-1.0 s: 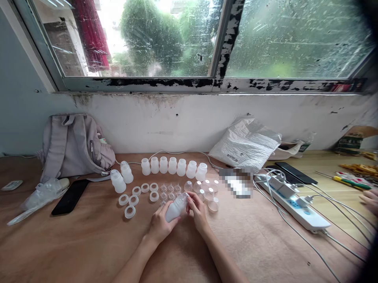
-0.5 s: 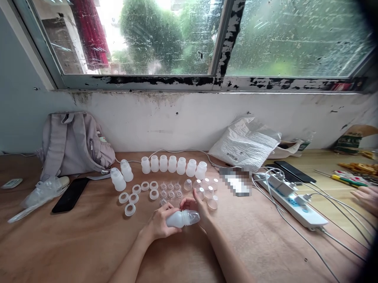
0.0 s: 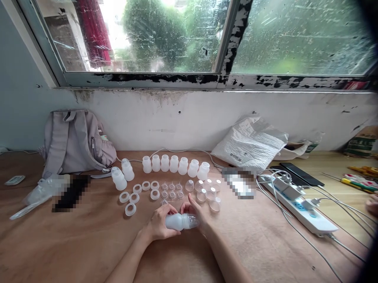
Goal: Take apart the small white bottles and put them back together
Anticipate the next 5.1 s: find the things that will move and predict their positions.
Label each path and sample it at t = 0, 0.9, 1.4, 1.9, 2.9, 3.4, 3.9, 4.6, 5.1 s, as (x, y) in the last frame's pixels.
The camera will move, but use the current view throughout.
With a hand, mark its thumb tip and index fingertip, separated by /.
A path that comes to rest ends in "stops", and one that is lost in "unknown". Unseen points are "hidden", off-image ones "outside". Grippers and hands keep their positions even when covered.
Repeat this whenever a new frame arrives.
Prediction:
small white bottle: (175, 222) (175, 220) (175, 219) (178, 222) (149, 174) (138, 168) stops
clear bottle cap: (191, 221) (189, 215) (186, 218) (178, 208) (146, 162) (136, 158) stops
white screw ring: (155, 194) (155, 194) (155, 194) (155, 194) (155, 194) (155, 194) (155, 194) (155, 193) (162, 199)
right hand: (190, 194)/(183, 213) (190, 195)/(182, 205) (178, 202)/(175, 213) (163, 206)/(173, 213) (190, 200)/(182, 202) (195, 196)/(188, 198) (193, 196)/(186, 197) (182, 204)/(179, 207) (179, 206)/(175, 207)

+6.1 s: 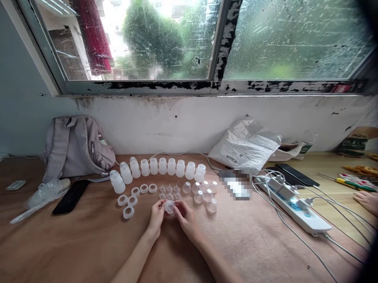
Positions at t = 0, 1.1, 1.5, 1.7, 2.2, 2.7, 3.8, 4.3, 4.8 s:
white screw ring: (169, 207) (175, 209) (176, 209) (176, 209) (176, 210) (180, 210) (176, 208) (171, 207) (168, 207)
clear silicone nipple: (169, 208) (175, 210) (176, 210) (177, 210) (177, 211) (180, 210) (176, 208) (173, 207) (170, 210)
left hand: (169, 200)/(170, 203) (175, 203)/(176, 201) (175, 204)/(177, 203) (176, 206)/(177, 203) (175, 207)/(177, 205) (179, 214)/(180, 204) (177, 210)/(178, 203) (168, 201)/(174, 203) (165, 199)/(165, 196)
right hand: (174, 208)/(172, 205) (176, 203)/(176, 205) (177, 202)/(179, 205) (178, 203)/(180, 205) (177, 206)/(178, 206) (180, 208)/(183, 209) (178, 206)/(179, 209) (176, 206)/(181, 212) (173, 210)/(175, 215)

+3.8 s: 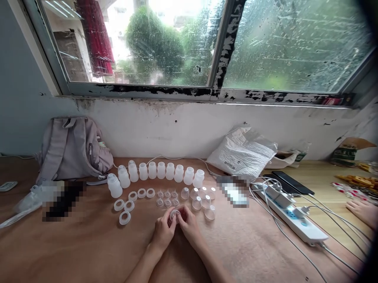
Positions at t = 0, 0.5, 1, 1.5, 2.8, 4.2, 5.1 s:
small white bottle: (143, 171) (143, 171) (143, 171) (143, 171) (167, 214) (168, 217) (168, 227)
white screw ring: (175, 215) (169, 213) (166, 213) (165, 215) (177, 210) (178, 214) (178, 215)
clear silicone nipple: (175, 215) (171, 213) (169, 216) (169, 217) (182, 209) stops
left hand: (176, 216)/(176, 209) (166, 207)/(172, 208) (163, 205)/(164, 202) (146, 173)/(145, 167) (170, 223)/(166, 204) (172, 224)/(172, 209) (171, 214)/(178, 220)
right hand: (176, 213)/(177, 215) (175, 212)/(179, 219) (172, 216)/(173, 222) (173, 217)/(174, 221) (185, 207)/(185, 208) (185, 205)/(188, 216) (182, 212)/(175, 206)

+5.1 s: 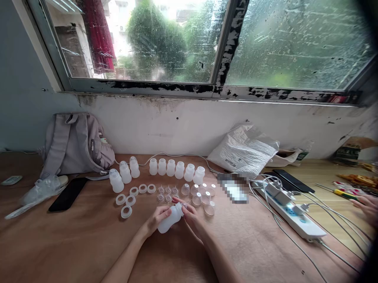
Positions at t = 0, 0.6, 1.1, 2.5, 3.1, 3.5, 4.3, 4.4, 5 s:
small white bottle: (168, 221) (173, 223) (177, 226) (167, 215) (168, 222) (170, 226) (170, 223) (169, 220) (160, 209)
white screw ring: (178, 210) (181, 207) (183, 212) (176, 211) (179, 221) (181, 225) (180, 221) (179, 217) (163, 198)
clear silicone nipple: (181, 206) (184, 202) hidden (181, 209) (185, 221) (187, 226) (187, 222) (185, 215) hidden
clear bottle cap: (210, 209) (210, 209) (210, 209) (195, 209) (185, 221) (188, 226) (188, 222) (185, 215) (164, 194)
left hand: (172, 209)/(178, 215) (176, 211)/(180, 216) (187, 226)/(186, 221) (170, 224)/(169, 207) (172, 233)/(175, 212) (175, 238)/(178, 215) (175, 236)/(174, 214) (174, 232)/(171, 214) (161, 216)/(160, 205)
right hand: (183, 207)/(176, 201) (184, 208)/(178, 206) (181, 206)/(178, 207) (185, 205)/(188, 207) (185, 200)/(178, 212) (183, 206)/(181, 218) (188, 200)/(182, 212) (189, 200)/(183, 209) (190, 199)/(185, 209)

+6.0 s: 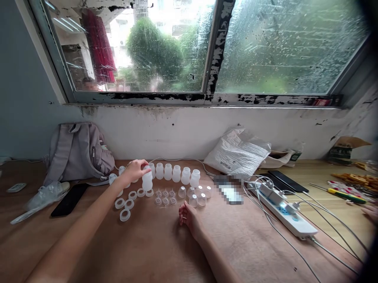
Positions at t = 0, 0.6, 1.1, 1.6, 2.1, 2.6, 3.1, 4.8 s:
small white bottle: (147, 180) (142, 172) stops
white screw ring: (147, 172) hidden hidden (142, 166) stops
clear bottle cap: (146, 168) (140, 163) stops
white screw ring: (125, 215) (125, 215) (125, 215) (124, 214) (135, 214) (158, 215) (158, 213) (175, 214)
clear silicone nipple: (173, 201) (173, 201) (173, 201) (173, 201) (173, 201) (172, 201) (173, 200) (176, 213)
left hand: (150, 169)/(148, 167) (143, 163)/(141, 161) (144, 163)/(144, 159) (146, 207)/(151, 201) (146, 228)/(151, 222) (162, 216)/(165, 212) (161, 212)/(162, 207) (180, 221)/(177, 209)
right hand: (185, 202)/(181, 210) (186, 201)/(182, 209) (185, 201)/(182, 209) (182, 202)/(179, 210) (175, 212)/(172, 205) (177, 202)/(172, 199) (175, 201)/(175, 200) (177, 201)/(174, 201)

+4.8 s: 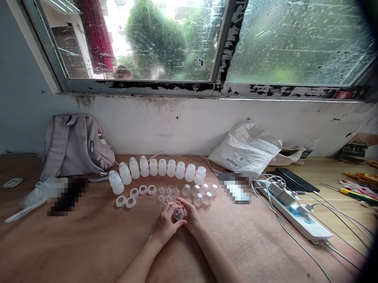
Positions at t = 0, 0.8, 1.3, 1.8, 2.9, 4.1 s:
white screw ring: (178, 213) (179, 210) (172, 205) (174, 206) (174, 206) (172, 202)
clear silicone nipple: (180, 212) (180, 210) (173, 206) (174, 208) (174, 207) (172, 203)
left hand: (185, 221)/(182, 209) (179, 216)/(180, 208) (170, 202)/(168, 196) (171, 203)/(174, 200) (173, 207)/(174, 197) (170, 206)/(172, 193)
right hand: (181, 200)/(178, 200) (181, 200)/(180, 198) (176, 203)/(175, 201) stops

